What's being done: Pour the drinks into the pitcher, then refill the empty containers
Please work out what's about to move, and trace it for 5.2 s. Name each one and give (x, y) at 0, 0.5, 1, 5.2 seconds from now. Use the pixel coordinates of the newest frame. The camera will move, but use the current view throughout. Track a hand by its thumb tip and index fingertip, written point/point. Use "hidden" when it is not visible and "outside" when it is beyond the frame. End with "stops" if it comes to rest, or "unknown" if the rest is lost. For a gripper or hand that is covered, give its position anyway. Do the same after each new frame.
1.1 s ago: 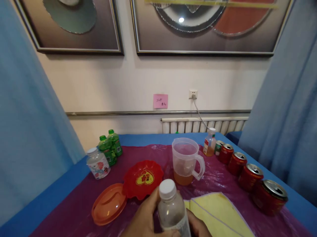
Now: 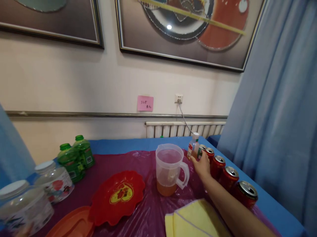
clear bottle with red and white label: (193, 148) (190, 148) (216, 209) (179, 146)
white cap of the red-label bottle: (196, 136) (192, 137) (214, 166) (130, 227)
right hand: (193, 156)/(200, 150) (188, 146)/(195, 145) (213, 201)/(205, 177) (184, 150)/(180, 138)

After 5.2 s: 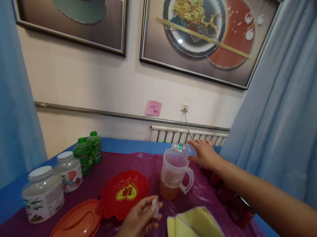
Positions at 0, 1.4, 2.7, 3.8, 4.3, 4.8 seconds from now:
clear bottle with red and white label: (187, 150) (189, 235) outside (32, 214) hidden hidden
white cap of the red-label bottle: (155, 208) (191, 209) (90, 218) hidden hidden hidden
left hand: (157, 200)/(157, 198) (200, 222)/(196, 189) outside/(114, 234) unknown
right hand: (190, 155)/(187, 143) outside/(169, 225) outside/(142, 236) outside/(162, 236) (251, 212)/(259, 204) (240, 205)/(246, 196)

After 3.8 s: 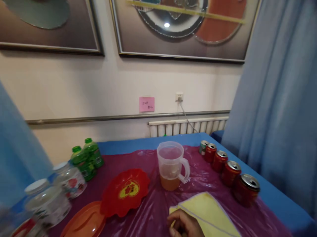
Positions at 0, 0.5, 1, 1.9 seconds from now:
red drink can with dark rim: (246, 190) (246, 190) (246, 186) (205, 202)
right hand: (164, 230)/(163, 227) (252, 193)/(260, 184) (240, 187)/(247, 178) (213, 230)/(197, 189)

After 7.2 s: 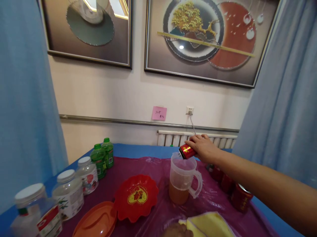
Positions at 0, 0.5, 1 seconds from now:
right hand: (194, 151)/(185, 144) (194, 150)/(186, 147) (192, 156)/(193, 149)

